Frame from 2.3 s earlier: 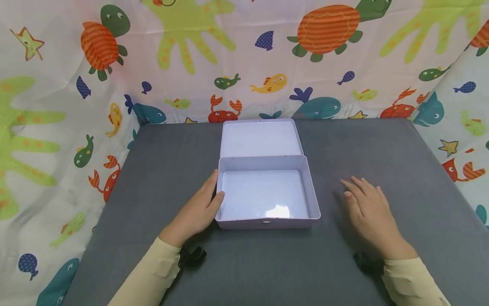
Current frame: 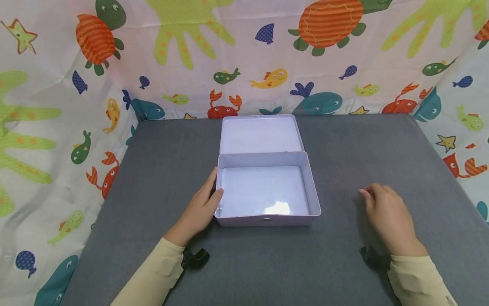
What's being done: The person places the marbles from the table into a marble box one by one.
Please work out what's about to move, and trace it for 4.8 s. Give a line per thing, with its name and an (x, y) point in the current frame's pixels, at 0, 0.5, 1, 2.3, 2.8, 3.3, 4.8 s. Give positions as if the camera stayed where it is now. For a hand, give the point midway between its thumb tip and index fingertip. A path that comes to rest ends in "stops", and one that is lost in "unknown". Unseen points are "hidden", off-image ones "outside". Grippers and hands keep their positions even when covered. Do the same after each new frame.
right hand: (363, 193) (348, 181) (340, 171) (309, 156) (302, 148) (282, 144) (239, 173)

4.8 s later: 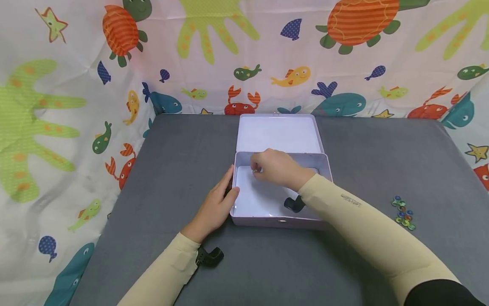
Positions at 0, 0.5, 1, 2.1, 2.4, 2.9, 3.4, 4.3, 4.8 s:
green glass marble: (258, 169) hidden hidden (289, 201) stops
right hand: (256, 173) (254, 176) (255, 177) (259, 165) (267, 159) (287, 161) (312, 166) (344, 186) (368, 192)

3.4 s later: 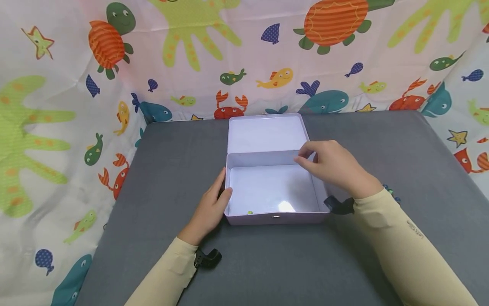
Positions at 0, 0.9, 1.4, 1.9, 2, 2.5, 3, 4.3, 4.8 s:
right hand: (299, 162) (331, 180) (354, 184) (366, 188) (368, 190) (375, 191) (378, 188) (375, 184) (365, 175)

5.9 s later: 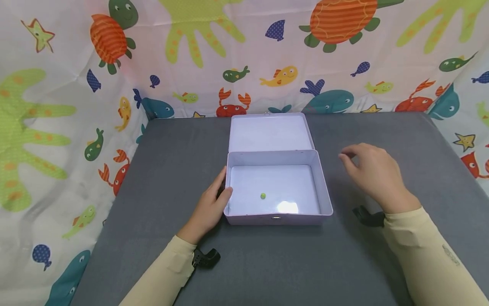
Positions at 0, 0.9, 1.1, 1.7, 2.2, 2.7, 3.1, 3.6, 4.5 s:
right hand: (341, 158) (304, 149) (296, 149) (277, 157) (274, 172) (278, 177) (278, 176) (277, 175) (287, 173)

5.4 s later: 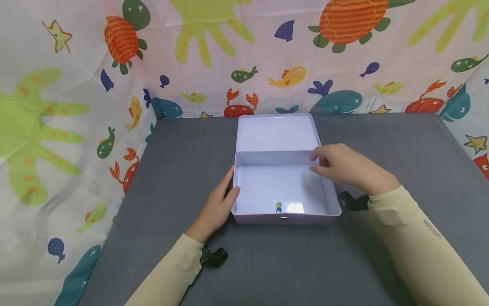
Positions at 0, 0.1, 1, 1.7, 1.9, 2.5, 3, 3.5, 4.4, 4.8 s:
right hand: (311, 168) (313, 168) (333, 175) (377, 190) (384, 196) (386, 204) (390, 205) (385, 203) (374, 193) (362, 185)

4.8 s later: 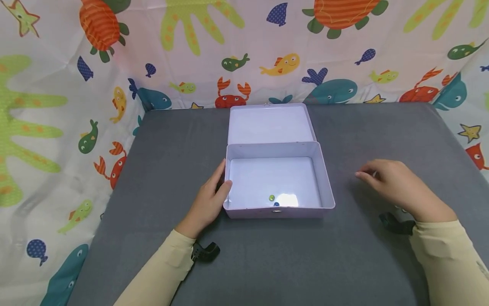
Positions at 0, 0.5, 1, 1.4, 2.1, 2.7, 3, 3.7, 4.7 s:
green glass marble: hidden hidden hidden hidden hidden hidden (288, 163) (279, 182) (279, 182)
right hand: (356, 178) (341, 167) (327, 160) (311, 157) (292, 155) (281, 165) (285, 170) stops

